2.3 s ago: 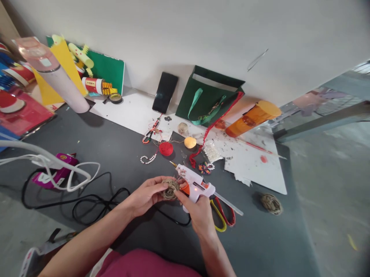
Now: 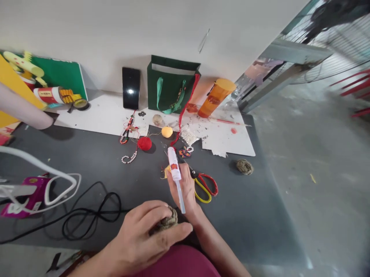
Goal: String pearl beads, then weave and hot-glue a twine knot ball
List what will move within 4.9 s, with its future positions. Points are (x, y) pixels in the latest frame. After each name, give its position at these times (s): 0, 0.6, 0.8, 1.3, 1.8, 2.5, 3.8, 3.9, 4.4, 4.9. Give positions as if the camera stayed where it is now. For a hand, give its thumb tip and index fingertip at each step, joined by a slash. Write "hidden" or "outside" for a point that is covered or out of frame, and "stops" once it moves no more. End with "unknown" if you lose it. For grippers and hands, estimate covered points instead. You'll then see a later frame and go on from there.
woven twine knot ball: (166, 220) (167, 225) (156, 225) (158, 230) (157, 222) (154, 182) (161, 181) (161, 181) (153, 179) (159, 181)
left hand: (163, 227)/(189, 227) (165, 236)/(180, 237) (163, 201)/(169, 221) (175, 204)/(172, 218) (158, 188)/(173, 202) (154, 182)/(152, 168) (158, 184)/(155, 180) (157, 183)/(156, 180) (151, 178)/(154, 179) (156, 194)/(158, 179)
right hand: (169, 172)/(170, 173) (169, 173)/(170, 173) (170, 174)/(171, 174) (170, 179)/(167, 175) (169, 174)/(170, 173) (159, 182)/(161, 177) (164, 177)/(164, 172) (164, 177)/(165, 173) (168, 174)/(167, 179) (160, 181)/(162, 174)

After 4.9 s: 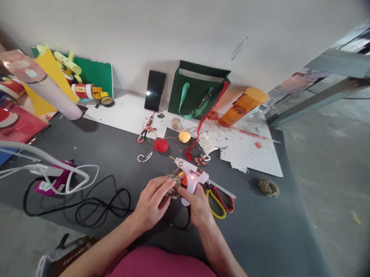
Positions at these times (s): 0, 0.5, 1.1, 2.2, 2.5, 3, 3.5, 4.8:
white hot glue gun: (191, 175) (192, 175) (194, 177) (187, 179) (186, 181) (189, 185) (190, 182) (187, 183)
woven twine knot ball: (173, 185) (169, 183) (167, 187) (166, 188) (165, 190) (167, 196) (165, 188) (166, 185)
left hand: (169, 198)/(173, 182) (173, 188)/(173, 178) (174, 191)/(172, 181) (174, 197)/(172, 178) (174, 199)/(173, 179) (175, 203)/(176, 187) (174, 196)/(173, 174) (172, 194)/(171, 172)
right hand: (175, 185)/(177, 178) (176, 183)/(177, 178) (178, 183)/(178, 182) (174, 186)/(174, 186) (173, 188)/(173, 186) (174, 188)/(174, 189) (174, 185)/(175, 186) (172, 187)/(174, 186)

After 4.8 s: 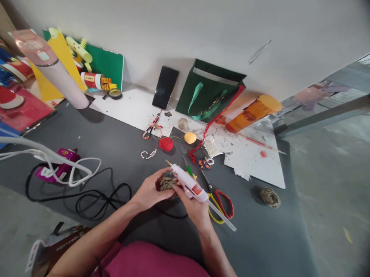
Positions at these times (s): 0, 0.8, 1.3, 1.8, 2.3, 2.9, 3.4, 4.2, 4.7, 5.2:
white hot glue gun: (190, 184) (197, 181) (199, 184) (192, 183) (190, 181) (190, 181) (191, 182) (192, 178) (194, 180) (189, 182)
woven twine knot ball: (169, 184) (171, 187) (169, 190) (167, 190) (169, 192) (169, 195) (168, 190) (171, 190) (170, 193) (169, 183)
left hand: (175, 193)/(175, 172) (174, 194)/(176, 171) (171, 196)/(176, 175) (169, 196)/(173, 186) (169, 199)/(176, 185) (170, 203)/(176, 195) (171, 197)/(176, 187) (179, 192)/(179, 190) (177, 197)/(178, 192) (176, 183)/(174, 177)
right hand: (175, 187)/(176, 185) (180, 182)/(179, 182) (181, 182)/(181, 181) (176, 183)/(175, 183) (176, 184)/(177, 184) (177, 185)/(176, 185) (178, 186)/(180, 185) (180, 182)/(177, 182) (179, 183)/(179, 182) (177, 185)/(178, 183)

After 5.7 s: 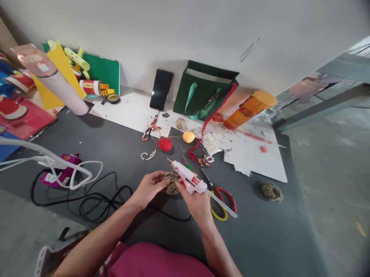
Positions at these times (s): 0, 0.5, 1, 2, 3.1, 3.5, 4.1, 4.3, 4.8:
white hot glue gun: (190, 178) (191, 179) (200, 179) (194, 178) (191, 175) (191, 174) (189, 174) stops
woven twine knot ball: (172, 183) (172, 180) (169, 183) (175, 190) (166, 175) (167, 183) (166, 182) (166, 181) (166, 176)
left hand: (174, 181)/(174, 177) (174, 179)/(171, 174) (173, 183)/(173, 175) (171, 179)/(173, 185) (172, 180)/(168, 169) (170, 179)/(173, 176) (172, 181)/(170, 179) (171, 178)/(168, 176) (170, 174)/(166, 172)

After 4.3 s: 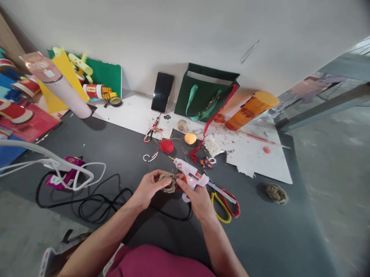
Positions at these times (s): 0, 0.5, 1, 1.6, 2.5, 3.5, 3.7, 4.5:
white hot glue gun: (191, 175) (189, 176) (191, 175) (195, 175) (196, 176) (196, 188) (196, 189) hidden
woven twine knot ball: (168, 182) (168, 177) (167, 177) (169, 178) (167, 179) (164, 177) stops
left hand: (174, 180)/(171, 177) (172, 176)/(169, 174) (169, 174)/(168, 173) (171, 175)/(168, 173) (172, 179)/(169, 175) (164, 170)/(166, 172) stops
right hand: (177, 180)/(179, 178) (174, 182)/(178, 179) (174, 182)/(178, 178) (176, 182)/(181, 177) (178, 180)/(181, 179) (187, 188)/(188, 205) (184, 189)/(191, 207) unknown

